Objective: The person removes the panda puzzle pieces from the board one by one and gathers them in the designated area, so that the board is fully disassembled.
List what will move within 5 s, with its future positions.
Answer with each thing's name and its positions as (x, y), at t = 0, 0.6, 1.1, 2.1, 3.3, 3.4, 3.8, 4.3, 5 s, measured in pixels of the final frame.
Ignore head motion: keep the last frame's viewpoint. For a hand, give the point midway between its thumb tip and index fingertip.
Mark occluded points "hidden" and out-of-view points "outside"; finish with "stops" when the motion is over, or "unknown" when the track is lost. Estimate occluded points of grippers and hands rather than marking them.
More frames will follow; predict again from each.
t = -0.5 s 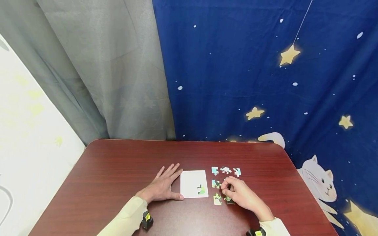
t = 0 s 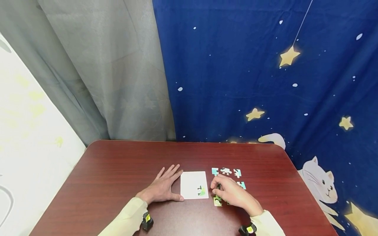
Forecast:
green, black and white puzzle corner piece: (202, 191) (202, 191) (202, 191) (202, 190) (202, 191) (202, 191) (205, 191) (216, 191) (229, 192)
right hand: (209, 191) (198, 190) (194, 192) (196, 194) (196, 192) (196, 191) (199, 191) (209, 190) (224, 191)

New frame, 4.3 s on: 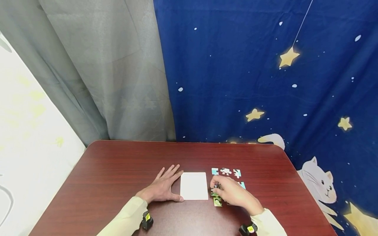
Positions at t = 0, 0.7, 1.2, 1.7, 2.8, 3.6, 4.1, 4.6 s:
green, black and white puzzle corner piece: (216, 191) (229, 192) (237, 194) (244, 195) (246, 199) stops
right hand: (209, 190) (224, 191) (232, 192) (238, 194) (239, 199) stops

